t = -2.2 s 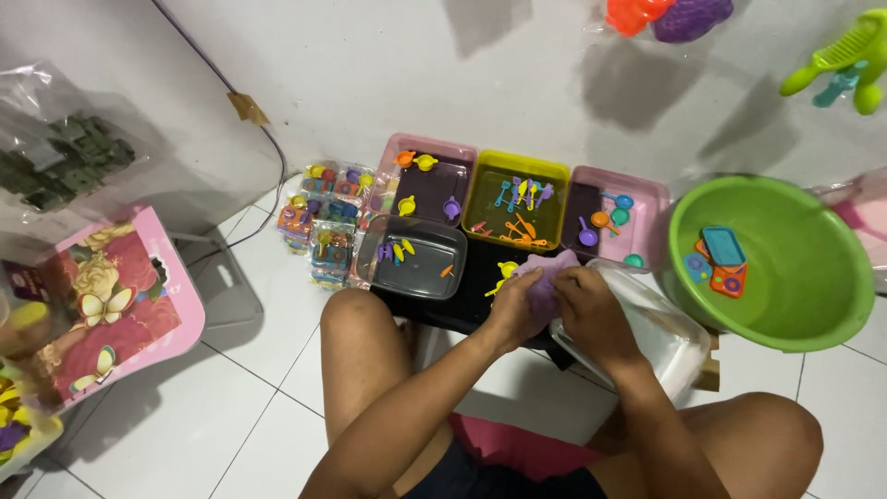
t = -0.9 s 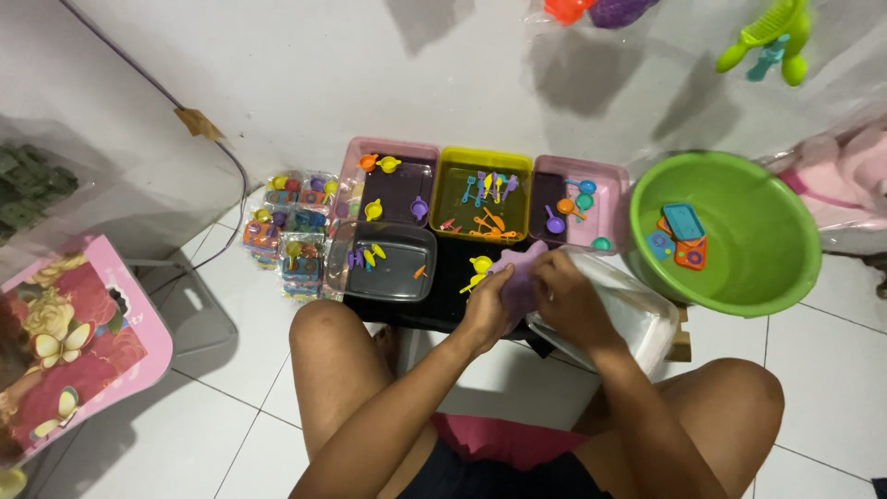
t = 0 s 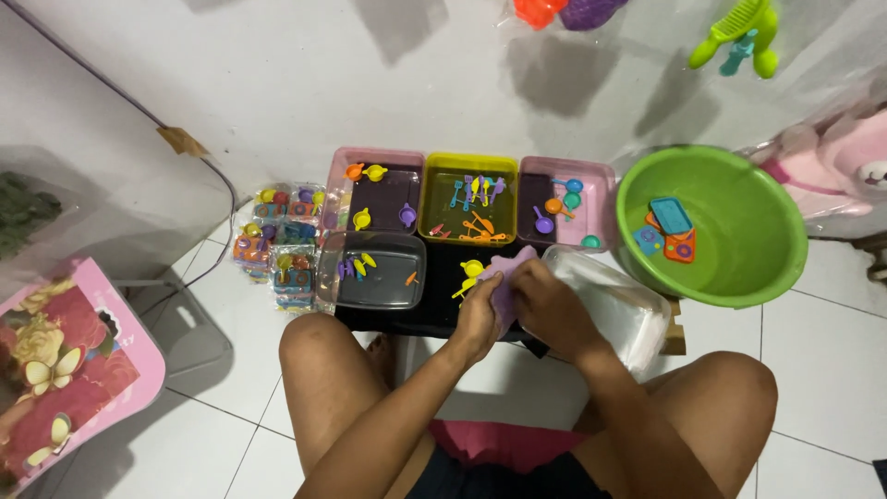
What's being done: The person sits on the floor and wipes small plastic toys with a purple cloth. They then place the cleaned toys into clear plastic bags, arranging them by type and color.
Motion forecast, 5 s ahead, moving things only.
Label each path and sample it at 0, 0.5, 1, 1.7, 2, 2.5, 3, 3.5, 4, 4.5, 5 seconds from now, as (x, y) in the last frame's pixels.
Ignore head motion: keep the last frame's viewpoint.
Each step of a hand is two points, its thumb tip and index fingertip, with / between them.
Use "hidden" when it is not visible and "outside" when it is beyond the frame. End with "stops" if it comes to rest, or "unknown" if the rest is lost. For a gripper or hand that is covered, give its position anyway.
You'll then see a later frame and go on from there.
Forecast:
purple cloth: (506, 281) (506, 280) (504, 281) (475, 259) (394, 240) (391, 254) (388, 269) (385, 285) stops
clear plastic bag: hidden hidden hidden hidden hidden hidden hidden hidden (588, 303) (583, 284) (529, 256)
small pink toy utensil: (438, 231) (438, 231) (438, 231) (438, 231) (438, 231) (438, 231) (423, 230) (366, 248) (405, 263) stops
small purple toy utensil: hidden hidden hidden (510, 259) (493, 287) stops
left hand: (511, 264)/(501, 269) (502, 273)/(504, 273) (503, 270)/(510, 271) (456, 244)/(465, 245) (403, 258)/(403, 269) (381, 289)/(363, 270) (375, 272)/(334, 243) (386, 256)/(343, 227) (460, 272)/(432, 232) (503, 273)/(478, 239) (507, 253)/(514, 247)
right hand: (513, 294)/(511, 294) (523, 289)/(521, 292) (515, 292)/(514, 292) (518, 274)/(516, 261) (498, 293)/(497, 287) (459, 238)/(456, 236) (436, 233)/(429, 234) (406, 254)/(392, 248) (565, 308)/(582, 302) (584, 264)/(577, 266) (578, 242)/(532, 258)

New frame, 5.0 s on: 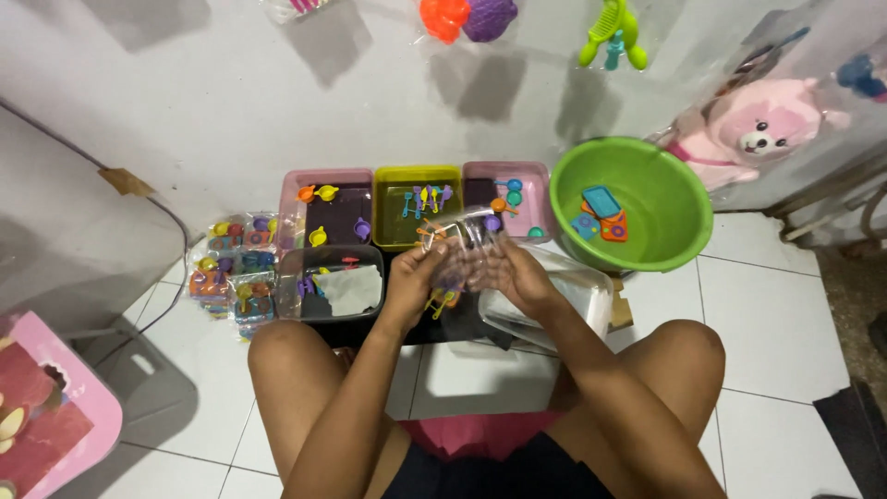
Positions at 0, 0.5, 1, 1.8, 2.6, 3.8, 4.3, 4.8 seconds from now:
clear plastic bag: (464, 249) (410, 253) (383, 257) (375, 264) (453, 272) (469, 290) (471, 298) (471, 299)
orange toy stove: (446, 295) (446, 295) (434, 286) (428, 253) (502, 223) (497, 241) (492, 263) (491, 271)
left hand: (443, 249)/(449, 243) (376, 230)/(383, 219) (363, 231)/(360, 227) (356, 234)/(356, 230) (455, 269)/(462, 265) (480, 284)/(482, 279) stops
right hand: (506, 231)/(468, 252) (444, 310)/(439, 303) (445, 298)/(446, 278) (440, 282)/(428, 260) (512, 227)/(512, 210) (500, 238)/(504, 202) (500, 255)/(491, 232) (492, 253)/(485, 240)

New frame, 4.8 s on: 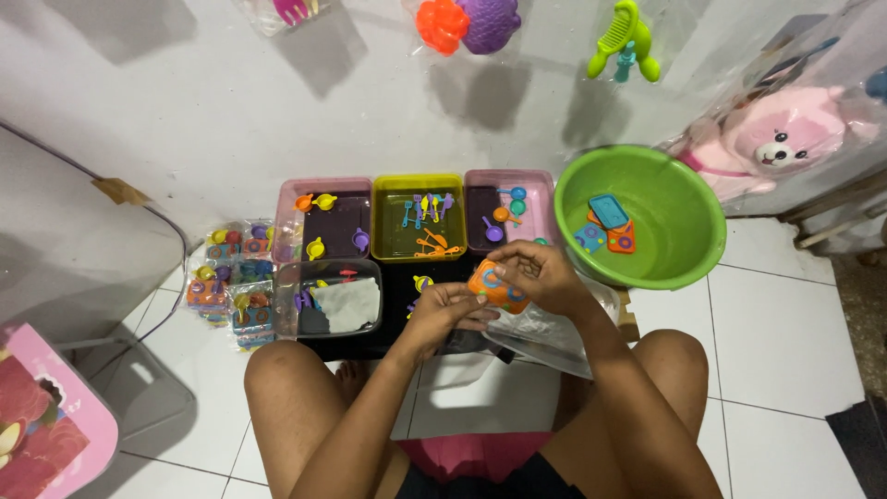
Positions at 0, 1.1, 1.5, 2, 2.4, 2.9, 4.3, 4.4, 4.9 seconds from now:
clear plastic bag: (478, 316) (466, 293) (467, 289) (477, 282) (485, 278) (494, 271) (353, 266) stops
orange toy stove: (499, 287) (473, 280) (471, 278) (479, 270) (485, 268) (496, 288) (359, 300) stops
yellow toy pot: (423, 284) (423, 284) (423, 284) (423, 284) (423, 284) (423, 284) (415, 292) (415, 292) (414, 301)
left hand: (484, 300)/(486, 295) (456, 270)/(461, 263) (461, 274)/(467, 271) (487, 318)/(487, 301) (484, 308)/(481, 307) (487, 310)/(486, 290) (346, 244)/(336, 245) (342, 239)/(332, 241) (348, 236)/(340, 236)
right hand: (500, 270)/(493, 256) (489, 275)/(486, 264) (481, 278)/(479, 272) (501, 262)/(502, 263) (510, 254)/(505, 263) (516, 243)/(510, 252) (424, 299)/(422, 293) (418, 302)/(417, 294) (410, 311)/(407, 284)

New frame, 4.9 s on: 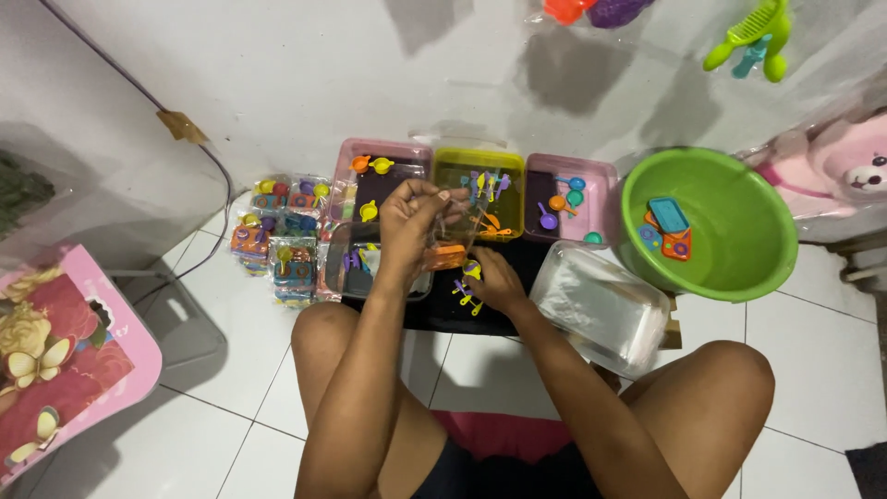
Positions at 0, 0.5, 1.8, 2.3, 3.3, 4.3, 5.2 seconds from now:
clear plastic bag: (443, 225) (449, 229) (525, 234) (546, 255) (541, 256) (567, 249) (547, 214)
orange toy stove: (445, 256) (448, 256) (500, 276) (511, 297) (525, 301) (548, 297) (540, 278)
pair of purple toy utensils: (467, 295) (471, 295) (598, 208) (593, 219) (555, 241) (590, 235) (553, 248)
yellow toy pot: (473, 270) (495, 257) (495, 257) (495, 257) (495, 257) (495, 257) hidden
left hand: (446, 191)/(436, 190) (452, 195)/(446, 190) (519, 238)/(518, 228) (541, 265)/(540, 256) (540, 261)/(540, 246) (548, 298)/(563, 281) (531, 278)/(545, 254)
right hand: (467, 279)/(468, 253) (472, 297)/(467, 286) (605, 215)/(611, 202) (594, 231)/(602, 216) (555, 263)/(560, 209) (615, 216)/(595, 206) (563, 247)/(556, 235)

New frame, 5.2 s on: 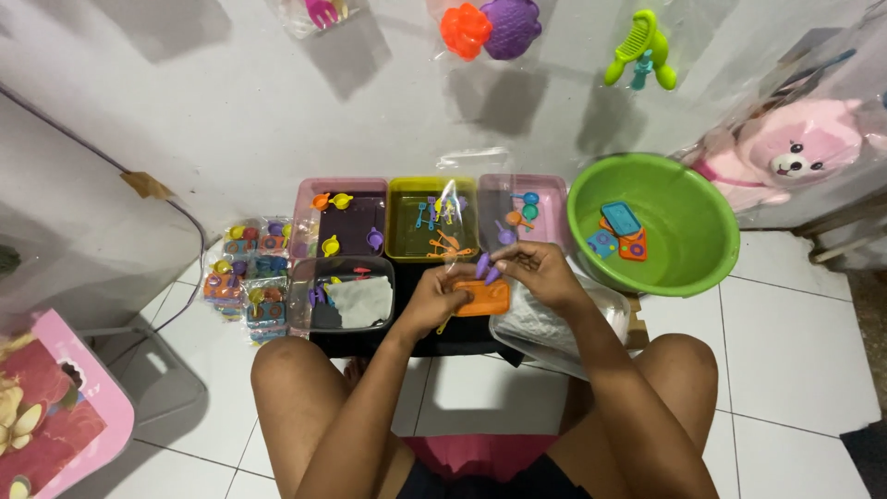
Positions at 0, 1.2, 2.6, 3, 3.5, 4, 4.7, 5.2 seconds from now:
clear plastic bag: (478, 236) (477, 235) (470, 263) (467, 263) (396, 242) (380, 243) (384, 246) (389, 242)
orange toy stove: (482, 298) (483, 293) (479, 288) (472, 292) (409, 272) (390, 271) stops
small purple toy utensil: hidden hidden hidden hidden (419, 310) (419, 310) (429, 290) (437, 275)
pair of purple toy utensils: (488, 268) (489, 280) (480, 287) (480, 293) (417, 271) hidden hidden hidden
left hand: (474, 299)/(484, 274) (467, 294)/(481, 276) (480, 276)/(479, 260) (443, 252)/(451, 241) (370, 230)/(386, 209) (361, 229)/(379, 211) (366, 231)/(383, 212) (367, 227)/(381, 204)
right hand: (493, 266)/(487, 256) (488, 272)/(489, 255) (494, 270)/(494, 255) (487, 270)/(484, 260) (465, 282)/(461, 276) (443, 279)/(439, 284) (409, 306)/(410, 311) (434, 286)/(437, 273)

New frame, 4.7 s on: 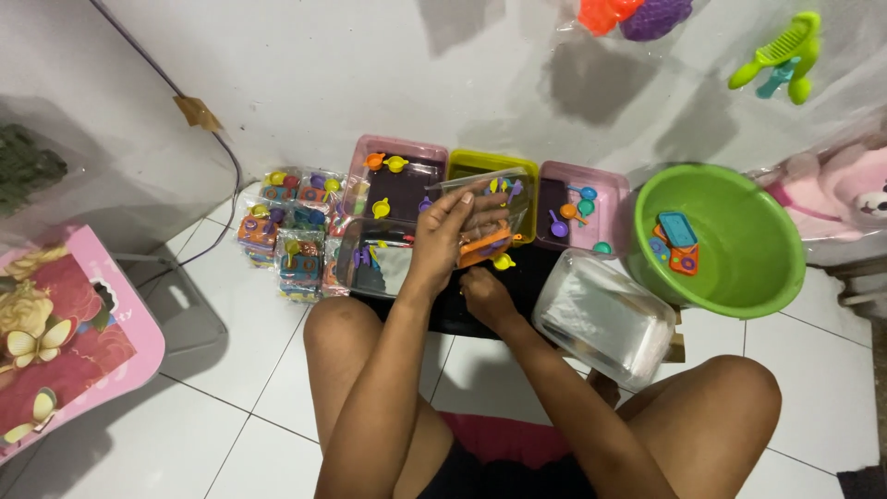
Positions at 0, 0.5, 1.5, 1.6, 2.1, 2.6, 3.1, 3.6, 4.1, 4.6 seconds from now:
clear plastic bag: (481, 216) (487, 213) (561, 266) (563, 265) (568, 258) (569, 271) (567, 269) (567, 262) (569, 253) (572, 239)
orange toy stove: (484, 247) (487, 245) (551, 309) (551, 306) (546, 300) (554, 311) (553, 308) (554, 303) (565, 280) (560, 293)
small purple toy utensil: (484, 268) (496, 255) hidden hidden (645, 222) (597, 238) (587, 253) (574, 272) (572, 261) (571, 293)
left hand: (468, 198)/(485, 181) (469, 194)/(485, 172) (559, 261)/(569, 254) (557, 258)/(570, 252) (555, 256)/(566, 250) (569, 270)/(582, 262) (568, 265)/(579, 248) (559, 254)/(571, 237) (559, 277)/(557, 236) (552, 289)/(571, 272)
right hand: (463, 281)/(462, 286) (493, 265)/(498, 252) (589, 248)/(588, 244) (603, 231)/(595, 234) (646, 225)/(643, 205) (606, 231)/(587, 237) (599, 239)/(574, 235) (637, 221)/(668, 175) (591, 241)/(585, 236) (608, 234)/(601, 217)

